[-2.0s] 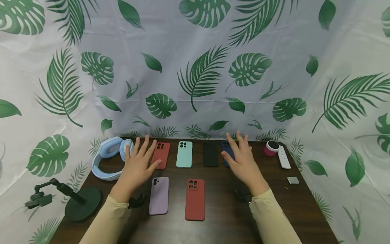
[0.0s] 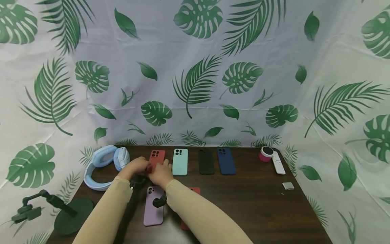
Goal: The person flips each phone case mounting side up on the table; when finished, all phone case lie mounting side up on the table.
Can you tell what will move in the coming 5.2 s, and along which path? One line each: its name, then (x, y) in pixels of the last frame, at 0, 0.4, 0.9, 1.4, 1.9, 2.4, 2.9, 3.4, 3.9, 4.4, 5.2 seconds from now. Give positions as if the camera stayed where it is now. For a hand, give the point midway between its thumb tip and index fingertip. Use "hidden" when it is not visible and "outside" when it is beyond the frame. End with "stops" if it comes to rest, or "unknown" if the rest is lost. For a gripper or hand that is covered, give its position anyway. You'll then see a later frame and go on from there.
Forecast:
left hand: (151, 168) (153, 166) (152, 163) (153, 160) (156, 165) (156, 167) (153, 167) (152, 166) (162, 155) (175, 158) (179, 161)
right hand: (155, 171) (155, 170) (156, 167) (156, 166) (159, 164) (164, 164) (161, 173) (163, 171) (178, 162) (183, 162) (179, 165)

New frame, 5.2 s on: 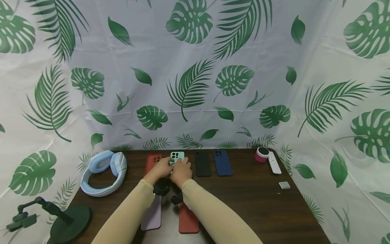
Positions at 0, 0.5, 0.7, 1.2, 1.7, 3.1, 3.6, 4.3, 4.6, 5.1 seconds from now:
left hand: (176, 163) (176, 164) (173, 165) (174, 157) (179, 156) (177, 161) (175, 161) (177, 158) (182, 155) (193, 155)
right hand: (176, 167) (176, 166) (177, 165) (179, 162) (181, 163) (185, 166) (182, 173) (189, 164) (194, 162) (200, 163)

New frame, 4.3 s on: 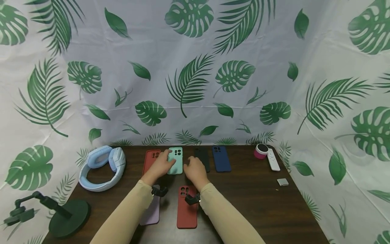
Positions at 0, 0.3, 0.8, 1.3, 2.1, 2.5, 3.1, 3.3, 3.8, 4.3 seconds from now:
left hand: (176, 154) (181, 152) (192, 152) (198, 154) (200, 154) (199, 155) (201, 154) (200, 155) (199, 157) (198, 159)
right hand: (188, 161) (193, 159) (199, 160) (201, 162) (201, 163) (200, 163) (201, 160) (201, 160) (203, 158) (206, 160)

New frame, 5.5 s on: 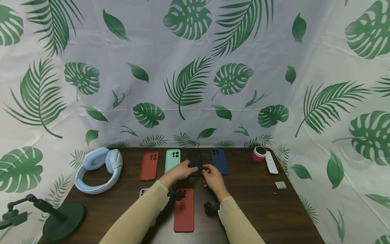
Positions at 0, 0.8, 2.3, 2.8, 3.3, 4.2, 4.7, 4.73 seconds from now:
left hand: (195, 164) (204, 158) (218, 155) (219, 154) (219, 150) (219, 156) (222, 165) (222, 165)
right hand: (204, 168) (211, 162) (220, 169) (218, 166) (222, 163) (229, 163) (231, 164) (231, 164)

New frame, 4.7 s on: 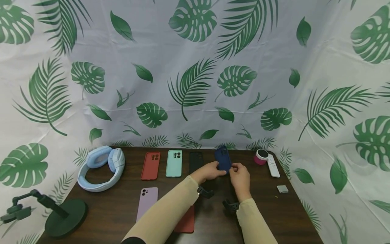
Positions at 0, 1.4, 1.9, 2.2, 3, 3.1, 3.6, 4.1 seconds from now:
left hand: (224, 167) (217, 175) (189, 179) (170, 185) (146, 195) stops
right hand: (233, 166) (225, 166) (195, 179) (177, 189) (153, 208) (152, 209) (143, 214) (143, 216)

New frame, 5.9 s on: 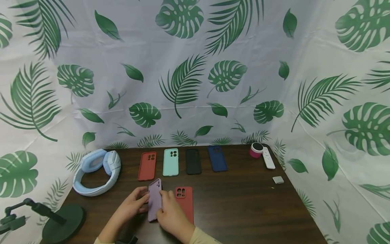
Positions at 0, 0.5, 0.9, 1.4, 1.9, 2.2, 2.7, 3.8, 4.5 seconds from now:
red phone case: (185, 206) (185, 206) (185, 206) (185, 206) (185, 206) (181, 207) (181, 207) (180, 205) (182, 195)
left hand: (151, 192) (148, 191) (149, 192) (154, 189) (173, 183) (178, 181) (184, 186) stops
right hand: (162, 199) (162, 205) (161, 206) (163, 201) (176, 196) (178, 202) (177, 203) (180, 202) (184, 197)

